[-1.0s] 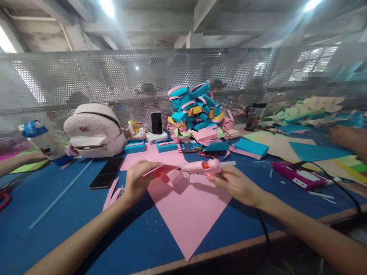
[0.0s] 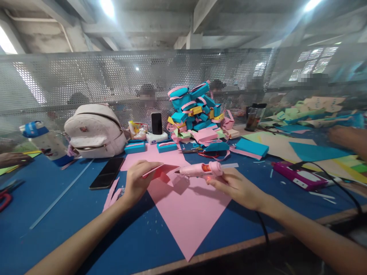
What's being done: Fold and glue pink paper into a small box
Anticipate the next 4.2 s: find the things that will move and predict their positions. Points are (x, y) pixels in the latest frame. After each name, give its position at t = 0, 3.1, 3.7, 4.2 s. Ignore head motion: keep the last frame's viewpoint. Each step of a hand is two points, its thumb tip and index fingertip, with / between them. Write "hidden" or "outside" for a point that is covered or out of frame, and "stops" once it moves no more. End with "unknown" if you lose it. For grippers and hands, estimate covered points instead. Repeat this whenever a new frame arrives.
pink hot glue gun: (206, 170) (249, 162) stops
left hand: (158, 167)/(163, 165) (155, 167)/(160, 164) (159, 170)/(166, 163) (161, 172)/(173, 167)
right hand: (206, 178)/(213, 189) (238, 184)/(236, 178) (174, 172)/(166, 184) (177, 172)/(166, 182)

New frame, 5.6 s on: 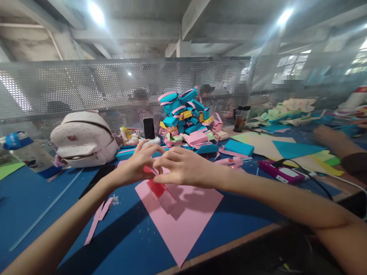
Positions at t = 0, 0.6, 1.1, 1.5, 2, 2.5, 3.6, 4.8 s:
left hand: (160, 173)/(163, 170) (160, 174)/(163, 175) (154, 205)/(157, 195) (155, 204)/(158, 196) (156, 204)/(160, 194) (157, 204)/(160, 195) (155, 187)/(156, 174) (153, 187)/(156, 173)
right hand: (164, 171)/(156, 177) (167, 174)/(170, 174) (167, 181)/(170, 179) (163, 183)/(164, 181) (160, 181)/(161, 179) (161, 182)/(161, 180) (167, 181)/(168, 180) (169, 180)/(170, 180)

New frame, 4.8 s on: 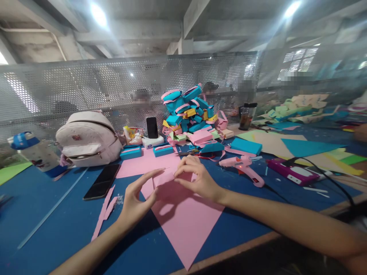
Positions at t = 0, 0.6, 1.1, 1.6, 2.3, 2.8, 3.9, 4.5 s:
left hand: (158, 187)/(161, 172) (158, 189)/(159, 186) (159, 190)/(160, 188) (158, 189)/(160, 189) (159, 188)/(160, 186) (160, 189)/(161, 172) (164, 193)/(165, 174) (165, 193)/(165, 174)

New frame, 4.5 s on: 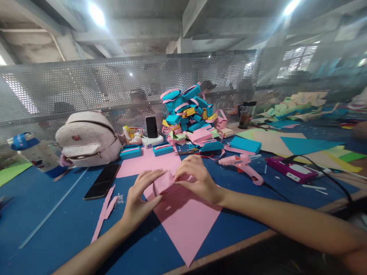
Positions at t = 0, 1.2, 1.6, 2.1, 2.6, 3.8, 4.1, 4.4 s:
folded pink paper box: (164, 182) (164, 183) (162, 182) (162, 182) (167, 176) (154, 162) (150, 162) (163, 168)
left hand: (164, 192)/(164, 173) (164, 192)/(165, 174) (161, 188)/(163, 178) (160, 187)/(164, 181) (159, 179)/(154, 164) (144, 167)/(146, 173) (144, 167)/(151, 166) (152, 172)/(159, 174)
right hand: (174, 182)/(176, 181) (174, 182)/(176, 183) (173, 180)/(174, 179) (173, 180)/(174, 180) (175, 171)/(176, 172) (178, 166)/(178, 160) (176, 170)/(175, 163) (172, 190)/(173, 165)

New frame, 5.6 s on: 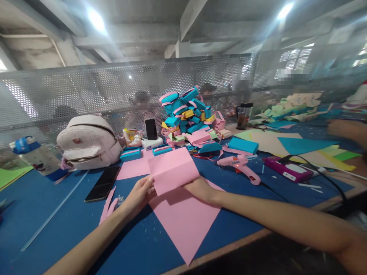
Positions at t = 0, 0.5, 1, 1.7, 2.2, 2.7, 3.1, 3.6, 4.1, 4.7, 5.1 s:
folded pink paper box: (173, 170) (174, 171) (171, 169) (167, 177) stops
left hand: (155, 177)/(154, 187) (160, 187)/(166, 178) (157, 178)/(157, 176) (160, 187)/(161, 174) (161, 189)/(162, 175) (163, 190)/(163, 175) (163, 190)/(162, 175) (162, 189)/(161, 176) (162, 189)/(161, 176) (163, 189)/(162, 176) (164, 190)/(161, 170)
right hand: (178, 183)/(174, 178) (178, 183)/(175, 178) (183, 176)/(176, 169) (175, 178)/(173, 177) (175, 180)/(174, 180) (175, 179)/(173, 178) stops

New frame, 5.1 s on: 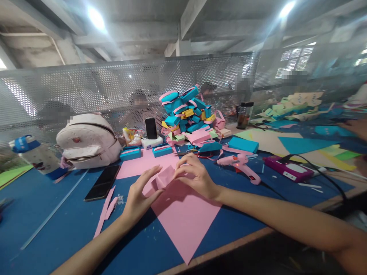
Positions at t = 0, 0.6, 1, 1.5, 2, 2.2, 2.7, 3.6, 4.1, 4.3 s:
folded pink paper box: (165, 177) (165, 178) (165, 178) (165, 177) (164, 169) (162, 169) (159, 176) (176, 172) (179, 168) (179, 167)
left hand: (163, 189)/(160, 169) (163, 189)/(164, 174) (163, 189)/(164, 174) (160, 186)/(160, 171) (152, 182)/(150, 160) (145, 172)/(145, 161) (147, 168)/(150, 163) (150, 196)/(149, 197) (170, 185)/(167, 190) (180, 182)/(179, 182)
right hand: (175, 177)/(174, 178) (174, 178)/(173, 177) (175, 178)/(174, 178) (174, 176)/(174, 171) (173, 174)/(174, 176) (175, 175)/(173, 179) (176, 172)/(171, 168) (179, 168)/(177, 167) (184, 168)/(183, 165) (184, 167)/(182, 164)

